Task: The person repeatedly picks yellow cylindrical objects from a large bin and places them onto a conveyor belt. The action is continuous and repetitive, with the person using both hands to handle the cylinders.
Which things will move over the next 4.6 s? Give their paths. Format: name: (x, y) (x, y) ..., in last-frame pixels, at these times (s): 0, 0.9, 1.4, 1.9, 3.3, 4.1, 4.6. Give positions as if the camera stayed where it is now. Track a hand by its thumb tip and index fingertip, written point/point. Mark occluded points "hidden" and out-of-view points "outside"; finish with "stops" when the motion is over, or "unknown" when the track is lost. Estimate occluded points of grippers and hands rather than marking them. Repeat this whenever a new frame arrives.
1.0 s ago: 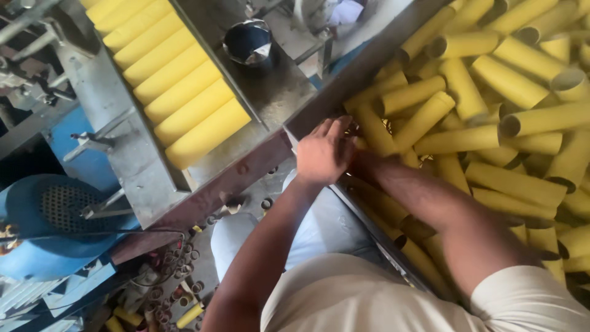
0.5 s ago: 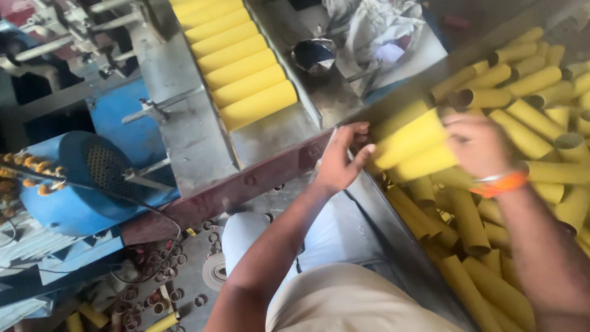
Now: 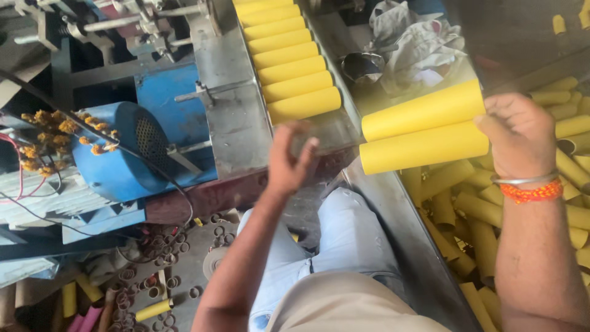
pair of yellow cardboard tubes: (424, 127) (316, 120) (295, 54) stops
pair of yellow cardboard tubes: hidden hidden hidden hidden hidden (432, 162) (455, 154)
left hand: (314, 140)/(305, 129) (319, 151)/(305, 100) (433, 169)/(428, 140) (417, 169)/(418, 145) (401, 181)/(398, 162) (425, 155)/(425, 139) (429, 159)/(422, 136)
right hand: (478, 119)/(482, 110) (385, 115)/(386, 108) (445, 175)/(458, 162) (449, 173)/(457, 167) (380, 204)/(384, 196) (450, 147)/(463, 129) (472, 150)/(475, 142)

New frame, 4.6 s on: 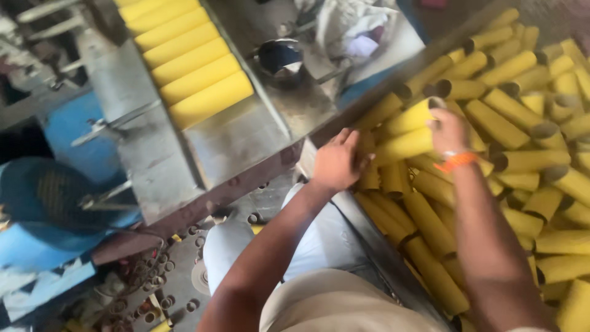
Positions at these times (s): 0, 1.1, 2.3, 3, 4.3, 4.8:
pair of yellow cardboard tubes: (407, 132) (195, 101) stops
pair of yellow cardboard tubes: hidden hidden (358, 127) (228, 148) (159, 121) (159, 121)
pair of yellow cardboard tubes: hidden hidden hidden hidden (425, 118) (238, 130)
left hand: (373, 154)/(362, 129) (311, 145)/(302, 117) (326, 172)/(288, 117) (290, 162)/(264, 115) (361, 186)/(355, 166) (281, 152)/(235, 96)
right hand: (427, 121)/(429, 110) (423, 164)/(428, 156) (430, 114)/(448, 78) (403, 138)/(405, 133) (470, 102)/(467, 93) (277, 92)/(266, 73)

